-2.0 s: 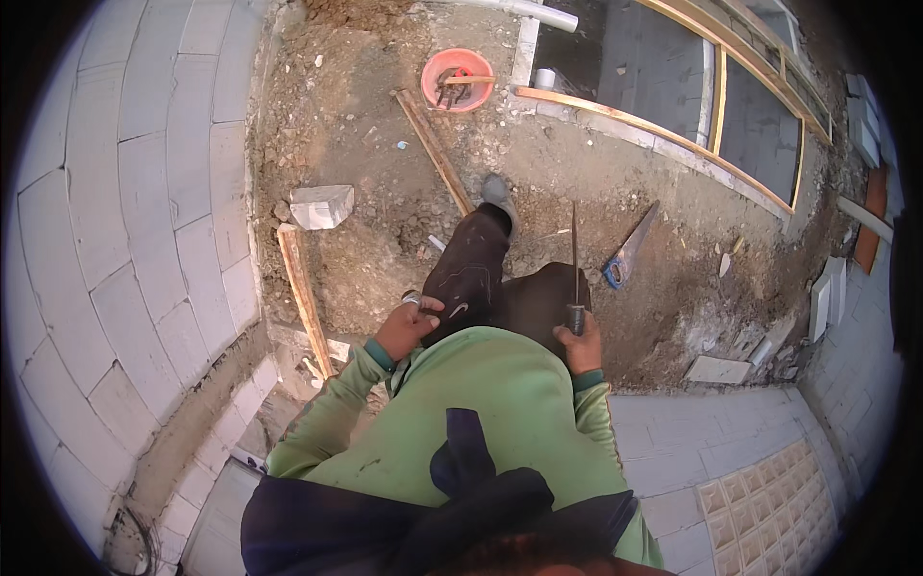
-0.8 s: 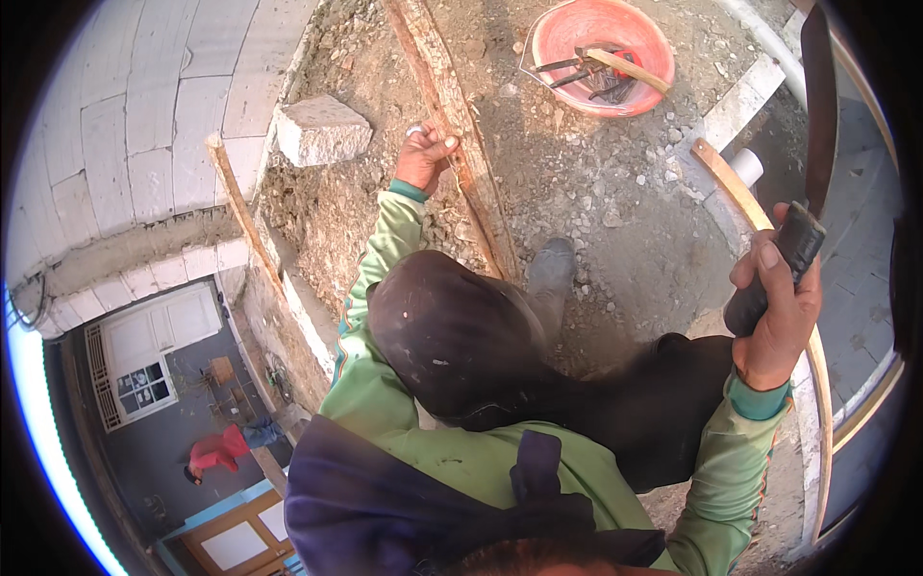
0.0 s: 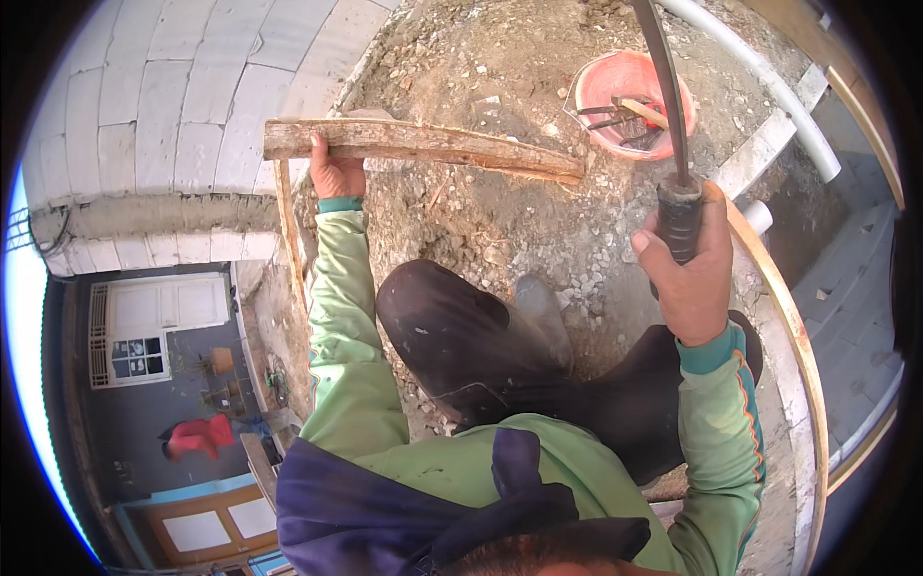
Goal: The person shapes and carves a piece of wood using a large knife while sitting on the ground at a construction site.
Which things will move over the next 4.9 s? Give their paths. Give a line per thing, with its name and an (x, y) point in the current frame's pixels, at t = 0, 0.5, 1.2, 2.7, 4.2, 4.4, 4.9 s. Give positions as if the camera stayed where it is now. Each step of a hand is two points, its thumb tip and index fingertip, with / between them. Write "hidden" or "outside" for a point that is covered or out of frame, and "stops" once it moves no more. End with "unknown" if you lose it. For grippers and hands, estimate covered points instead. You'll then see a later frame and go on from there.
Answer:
machete with black handle: (681, 144) (509, 47) outside (503, 4) (539, 11) (622, 30) (513, 33)
rough wooden plank with bark: (440, 144) (418, 146) (404, 145) (406, 139) (420, 134) (414, 145) (424, 142)
left hand: (310, 137)/(324, 120) (278, 123)/(299, 125) (297, 112)/(298, 121) (314, 88)/(297, 105) (326, 80)/(310, 89) (314, 96)/(304, 104) (322, 104)/(305, 129)
right hand: (638, 233)/(663, 195) (482, 130)/(516, 77) (438, 60)/(467, 24) (425, 40)/outside (480, 79)/(513, 47) (554, 89)/(582, 62) (472, 117)/(498, 74)

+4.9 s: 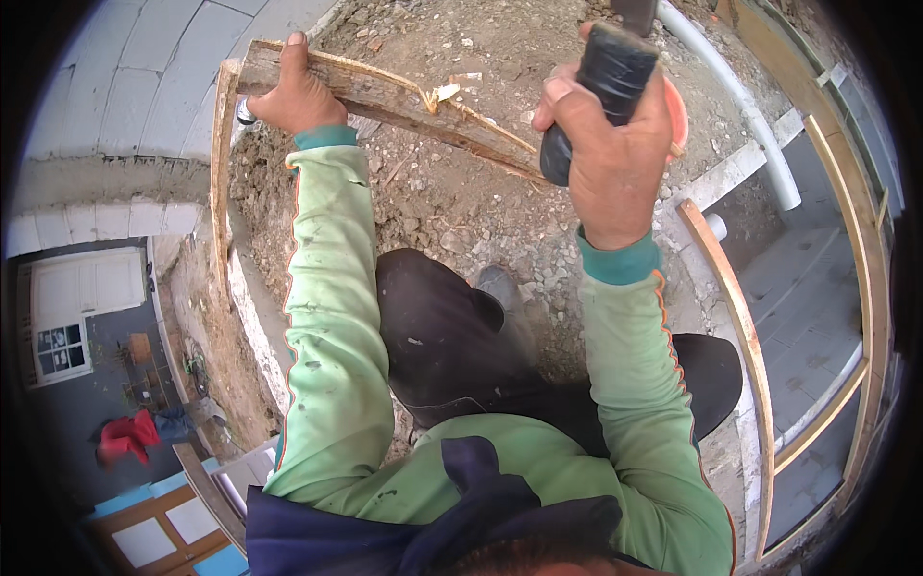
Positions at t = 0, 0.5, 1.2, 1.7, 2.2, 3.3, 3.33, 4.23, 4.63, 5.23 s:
machete with black handle: (635, 17) (482, 114) (493, 134) (461, 188) (506, 124) (684, 1) (778, 37) (460, 96) (474, 80) (471, 95)
rough wooden plank with bark: (411, 105) (397, 101) (467, 113) (416, 195) (390, 79) (381, 77) (374, 78) (368, 77) (360, 54) (364, 74)
left hand: (294, 38)/(257, 73) (273, 32)/(265, 37) (407, 272)/(389, 186) (312, 344)/(266, 296) (164, 85)/(199, 66) (179, 50)/(211, 50) (180, 49)/(213, 49) (198, 56)/(222, 54) outside/(238, 13) (216, 38)/(212, 52)
right hand: (550, 89)/(584, 49) (471, 194)/(477, 167) (452, 146)/(474, 141) (430, 177)/(431, 187) (488, 191)/(516, 171) unknown

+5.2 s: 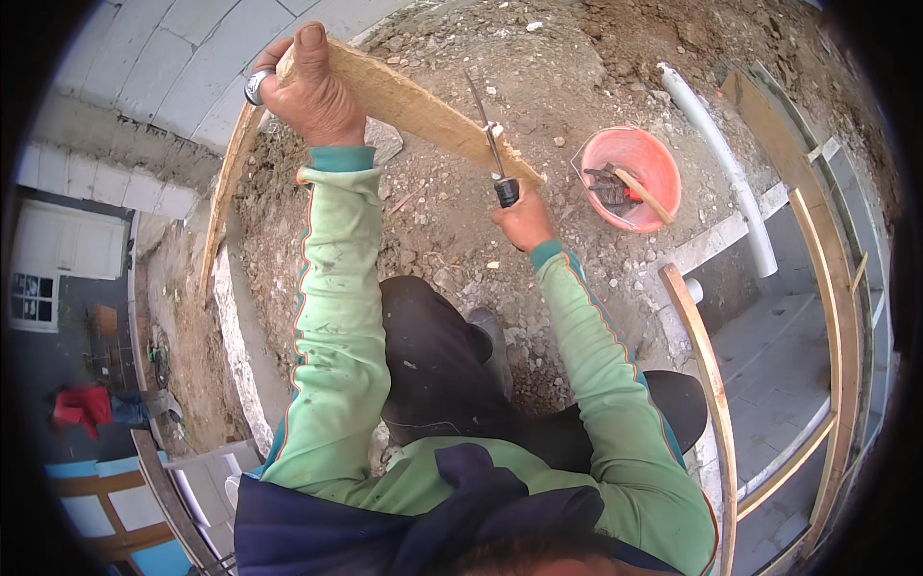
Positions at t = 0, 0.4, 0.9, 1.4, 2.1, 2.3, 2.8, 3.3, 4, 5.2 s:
machete with black handle: (495, 150) (494, 165) (775, 72) (533, 182) (501, 139) (581, 155) (497, 163) (594, 159) (508, 159) (623, 161)
rough wooden plank with bark: (425, 115) (426, 128) (461, 114) (444, 135) (426, 145) (411, 143) (441, 137) (428, 140) (447, 127) (477, 132)
left hand: (306, 36)/(289, 47) (279, 53)/(293, 53) outside (269, 52)/(288, 57) (253, 81)/(271, 83) (245, 79)/(266, 86) (265, 66)/(281, 77) (272, 64)/(283, 72) (296, 23)/(329, 9) outside
right hand: (495, 218)/(507, 193) (474, 221)/(480, 204) (562, 106)/(608, 72) (514, 235)/(528, 217) (476, 202)/(494, 183) (507, 187)/(532, 171) (485, 208)/(500, 190) (509, 189)/(539, 169) (512, 216)/(519, 203) (541, 192)/(561, 177)

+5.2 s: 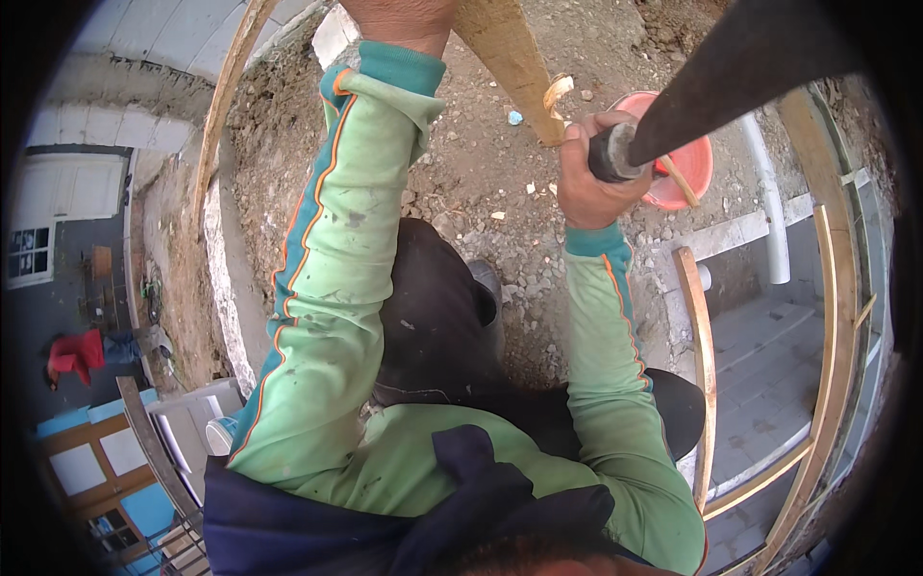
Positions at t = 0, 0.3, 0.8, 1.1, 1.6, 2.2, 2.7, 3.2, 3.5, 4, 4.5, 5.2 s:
machete with black handle: (671, 122) (545, 114) (552, 118) (572, 107) (543, 134) (512, 113) (562, 149) (627, 107) (590, 54) (619, 81) (522, 124) (666, 138)
rough wooden plank with bark: (508, 50) (464, 43) (488, 43) (465, 56) (456, 71) (451, 76) (381, 128) (472, 98) (543, 50) (464, 77) (481, 91) (465, 77)
left hand: outside outside outside outside outside outside (119, 164)/(152, 131) (253, 236)/(262, 205) (400, 132)/(368, 55) (446, 71)/(424, 28) (475, 73)/(456, 41) (460, 73)/(442, 37)
right hand: (571, 137)/(596, 125) (532, 167)/(530, 153) (537, 168)/(540, 160) (536, 155)/(547, 145) (538, 180)/(531, 169) (492, 171)/(498, 154) (521, 153)/(530, 161) (547, 99)/(565, 105) (538, 100)/(576, 86) (572, 124)/(599, 116) (495, 177)/(511, 162) (546, 171)/(584, 145)

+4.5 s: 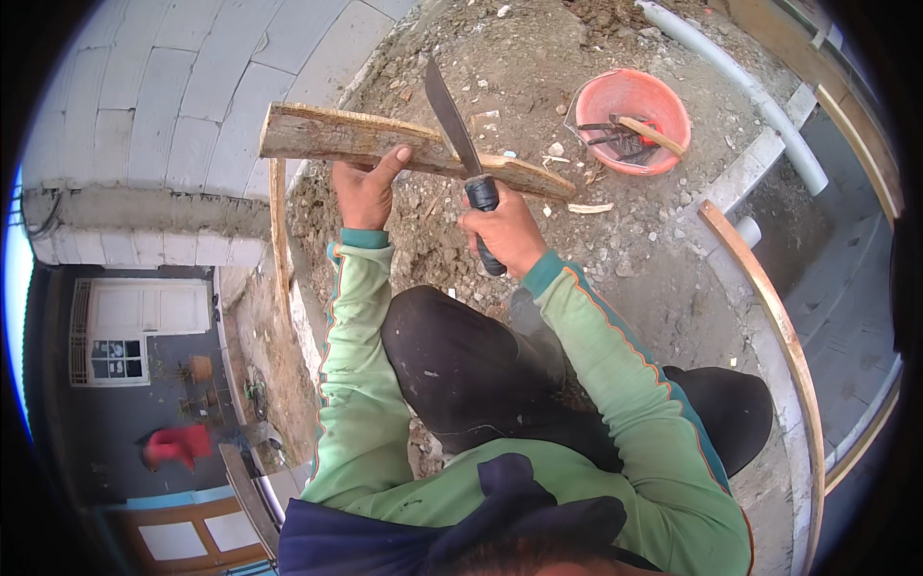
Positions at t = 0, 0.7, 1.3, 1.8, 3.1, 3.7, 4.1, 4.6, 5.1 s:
machete with black handle: (469, 158) (551, 106) (485, 154) (492, 150) (519, 148) (501, 148) (628, 47) (503, 99) (496, 145)
rough wooden plank with bark: (421, 150) (409, 145) (429, 136) (436, 133) (454, 124) (430, 125) (439, 128) (429, 123) (424, 129)
left hand: (408, 140)/(390, 125) (402, 145)/(383, 126) (426, 128)/(410, 113) (443, 129)/(429, 109) (429, 109)/(424, 90) (423, 115)/(401, 94) (415, 121)/(398, 105) (420, 116)/(397, 95) (412, 121)/(385, 99)
right hand: (465, 206)/(477, 190) (473, 182)/(497, 150) (488, 213)/(493, 199) (504, 206)/(508, 195) (516, 207)/(528, 181) (500, 199)/(509, 177) (528, 131)/(571, 87) (494, 174)/(507, 151) (493, 198)/(495, 190)

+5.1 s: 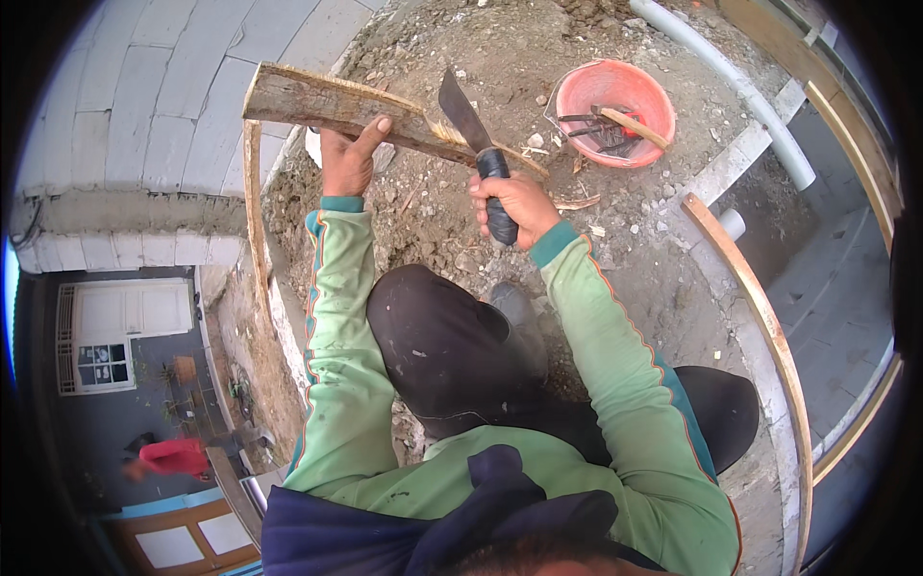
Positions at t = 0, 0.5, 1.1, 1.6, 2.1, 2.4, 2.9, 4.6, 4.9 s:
machete with black handle: (479, 141) (475, 150) (499, 131) (525, 97) (509, 111) (510, 116) (514, 119) (490, 173) (529, 120)
rough wooden plank with bark: (404, 124) (413, 129) (428, 133) (465, 177) (396, 191) (397, 179) (397, 174) (405, 163) (392, 176)
left hand: (391, 116)/(363, 93) (392, 122)/(369, 99) (359, 42)/(340, 42) (441, 266)/(403, 187) (224, 187)/(249, 159) (222, 187)/(241, 171) (231, 173)/(258, 159) (251, 145)/(272, 134) (244, 162)/(266, 150)
right hand: (475, 197)/(477, 188) (473, 205)/(476, 194) (482, 201)/(501, 177) (483, 142)/(505, 143) (507, 173)/(529, 142) (497, 182)/(523, 149) (492, 191)/(519, 158) (505, 217)/(517, 206) (493, 190)/(509, 169)

